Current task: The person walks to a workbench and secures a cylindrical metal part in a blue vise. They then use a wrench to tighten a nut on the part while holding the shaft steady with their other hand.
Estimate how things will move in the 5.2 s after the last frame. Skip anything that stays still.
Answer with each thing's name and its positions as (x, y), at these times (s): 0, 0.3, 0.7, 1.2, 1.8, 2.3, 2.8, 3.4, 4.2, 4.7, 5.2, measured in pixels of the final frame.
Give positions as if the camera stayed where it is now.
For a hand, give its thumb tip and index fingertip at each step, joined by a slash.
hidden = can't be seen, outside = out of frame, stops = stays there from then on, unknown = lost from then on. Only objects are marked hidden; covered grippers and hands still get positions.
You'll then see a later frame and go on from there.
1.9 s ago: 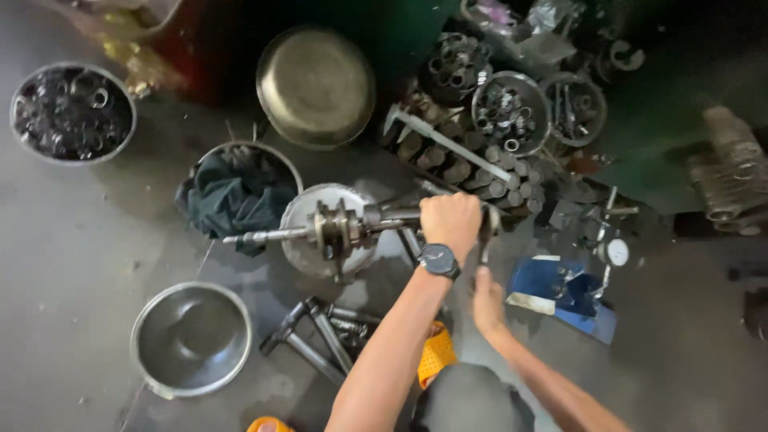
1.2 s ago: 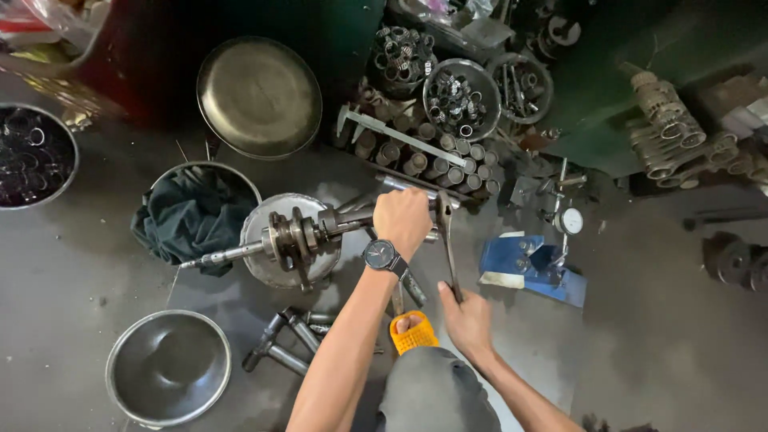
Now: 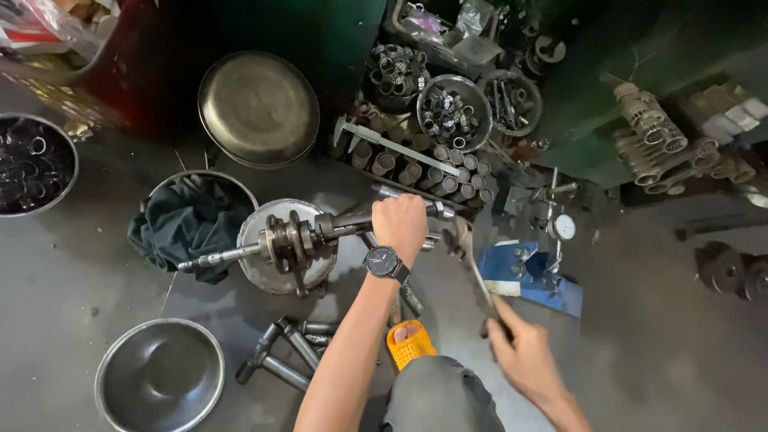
adjustable wrench: (478, 281) (465, 272) (470, 267) (458, 247) (432, 287) (431, 317) stops
left hand: (409, 214)/(411, 218) (408, 211)/(410, 216) (410, 208)/(411, 216) (409, 209)/(411, 216) (411, 215)/(410, 216) (345, 248)/(310, 208) (309, 257)/(265, 246) (306, 257)/(264, 247) (410, 215)/(404, 210) (404, 209)/(405, 210) (406, 209)/(405, 212)
right hand: (489, 322)/(486, 292) (490, 295)/(485, 266) (499, 288)/(502, 273) (481, 282)/(485, 274) (442, 304)/(452, 300) (372, 246)/(376, 253) (370, 245)/(377, 258) (371, 243)/(378, 251) (422, 225)/(413, 219) (436, 199)/(427, 201) (446, 221)/(437, 227)

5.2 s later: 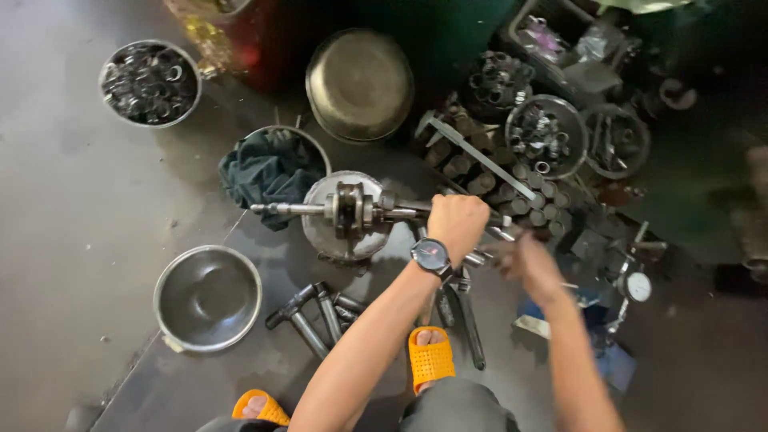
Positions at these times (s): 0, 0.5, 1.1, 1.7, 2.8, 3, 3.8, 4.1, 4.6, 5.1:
adjustable wrench: (470, 322) (505, 337) (538, 367) (532, 256) (507, 249) (509, 246) (491, 311) stops
left hand: (471, 218)/(470, 221) (471, 218)/(473, 218) (472, 215)/(472, 221) (470, 215)/(471, 219) (472, 217)/(471, 215) (472, 216)/(471, 213) (466, 217)/(466, 216) (469, 216)/(467, 215) (404, 218)/(379, 172) (373, 210)/(337, 202)
right hand: (508, 243)/(496, 246) (486, 331)/(493, 319) (539, 288)/(522, 254) (537, 286)/(532, 258) (487, 264)/(488, 276) (488, 260)/(489, 267) (514, 264)/(503, 264) (509, 227)/(505, 216) (429, 230)/(433, 246) (428, 235)/(435, 249)

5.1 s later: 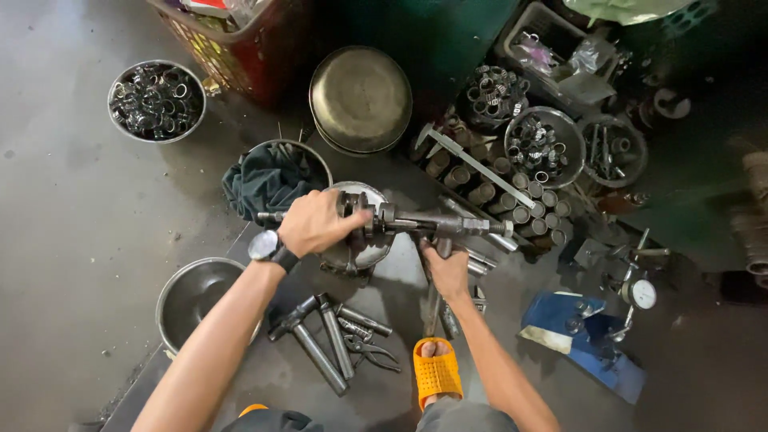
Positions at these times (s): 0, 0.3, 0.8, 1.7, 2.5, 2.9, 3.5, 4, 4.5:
metal crankshaft with puller sleeve: (372, 218) (386, 219) (362, 222) (361, 223) (360, 224) stops
adjustable wrench: (478, 300) (478, 300) (478, 300) (478, 300) (478, 300) (478, 300) (565, 315) (565, 278) (628, 293)
left hand: (367, 217)/(332, 209) (394, 219)/(369, 169) (491, 242)/(457, 226) (465, 236)/(457, 223) (462, 228)/(466, 228) (464, 222)/(463, 224) stops
right hand: (424, 242)/(430, 257) (422, 245)/(427, 258) (447, 267)/(452, 245) (503, 227)/(503, 223) (491, 238)/(497, 213) (478, 356)/(501, 323) (471, 304)/(473, 321) (464, 263)/(466, 283) (478, 266)/(489, 264)

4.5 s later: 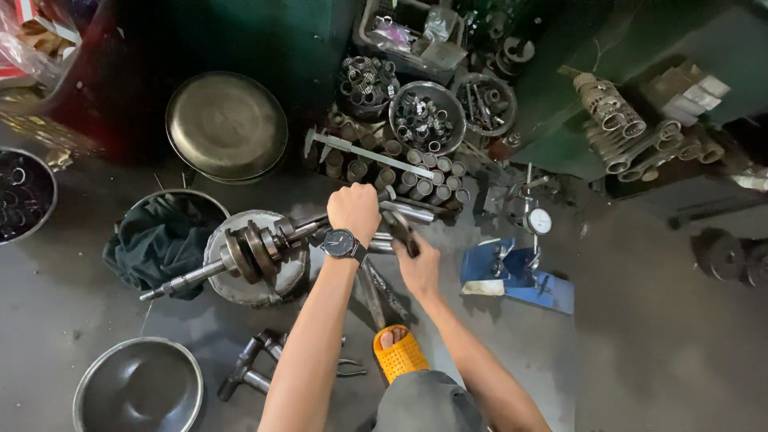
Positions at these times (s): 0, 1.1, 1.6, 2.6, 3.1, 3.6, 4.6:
adjustable wrench: (404, 235) (394, 208) (392, 205) (406, 248) (408, 253) (350, 219) (507, 276)
left hand: (368, 209)/(366, 208) (363, 204)/(363, 206) (367, 207)/(365, 206) (359, 204)/(361, 212) (366, 209)/(360, 206) (372, 225)/(370, 227) (369, 214)/(370, 217)
right hand: (398, 242)/(408, 236) (387, 213)/(400, 207) (383, 206)/(399, 208) (429, 284)/(445, 314) (426, 314)/(425, 286) (420, 287)/(412, 267) (565, 276)/(567, 279)

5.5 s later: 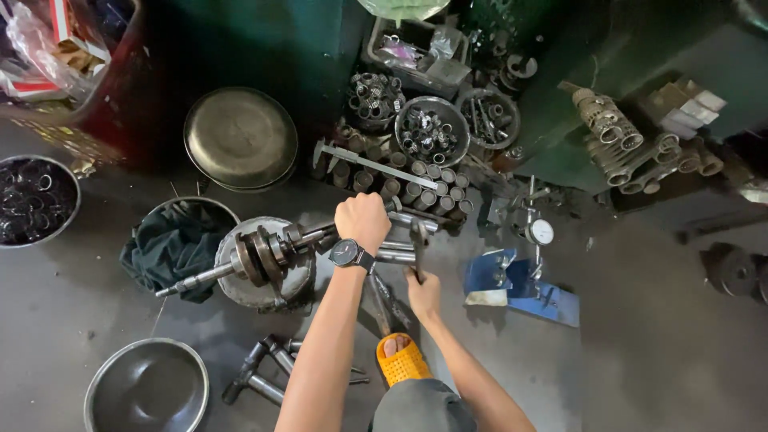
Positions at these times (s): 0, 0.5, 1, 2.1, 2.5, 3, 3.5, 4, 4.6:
adjustable wrench: (419, 254) (402, 230) (402, 230) (416, 266) (450, 288) (400, 238) (401, 232) (406, 239) (418, 259)
right hand: (408, 269)/(413, 285) (391, 245)/(400, 261) (394, 241)/(398, 256) (407, 286)/(415, 297) (436, 306)/(443, 314) (393, 254)/(401, 272) (392, 241)/(401, 260) (407, 257)/(400, 267) (423, 274)/(433, 308)

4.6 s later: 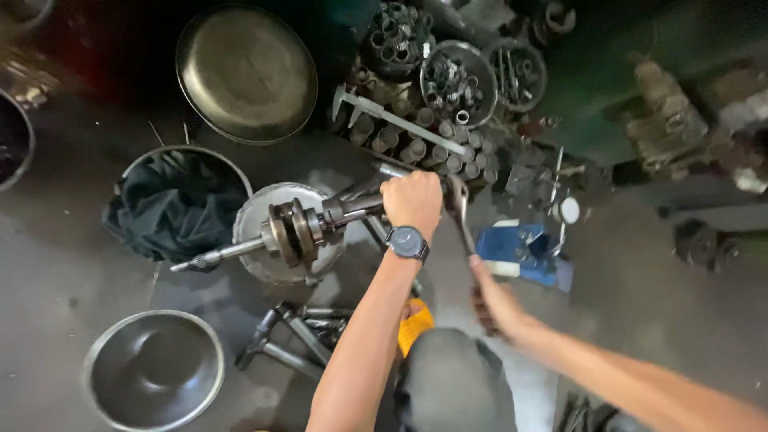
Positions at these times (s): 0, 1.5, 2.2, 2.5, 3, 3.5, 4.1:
adjustable wrench: (468, 246) (438, 212) (442, 209) (444, 223) (476, 252) (475, 265) (439, 219)
left hand: (424, 188)/(424, 196) (419, 197)/(419, 198) (424, 193)/(423, 198) (425, 192)/(425, 199) (427, 191)/(426, 201) (419, 203)/(422, 209) (420, 198)/(421, 202)
right hand: (474, 263)/(480, 298) (427, 226)/(433, 246) (432, 222)/(428, 229) (451, 243)/(433, 255) (488, 269)/(503, 312) (468, 292)/(474, 293) (430, 242)/(438, 260)

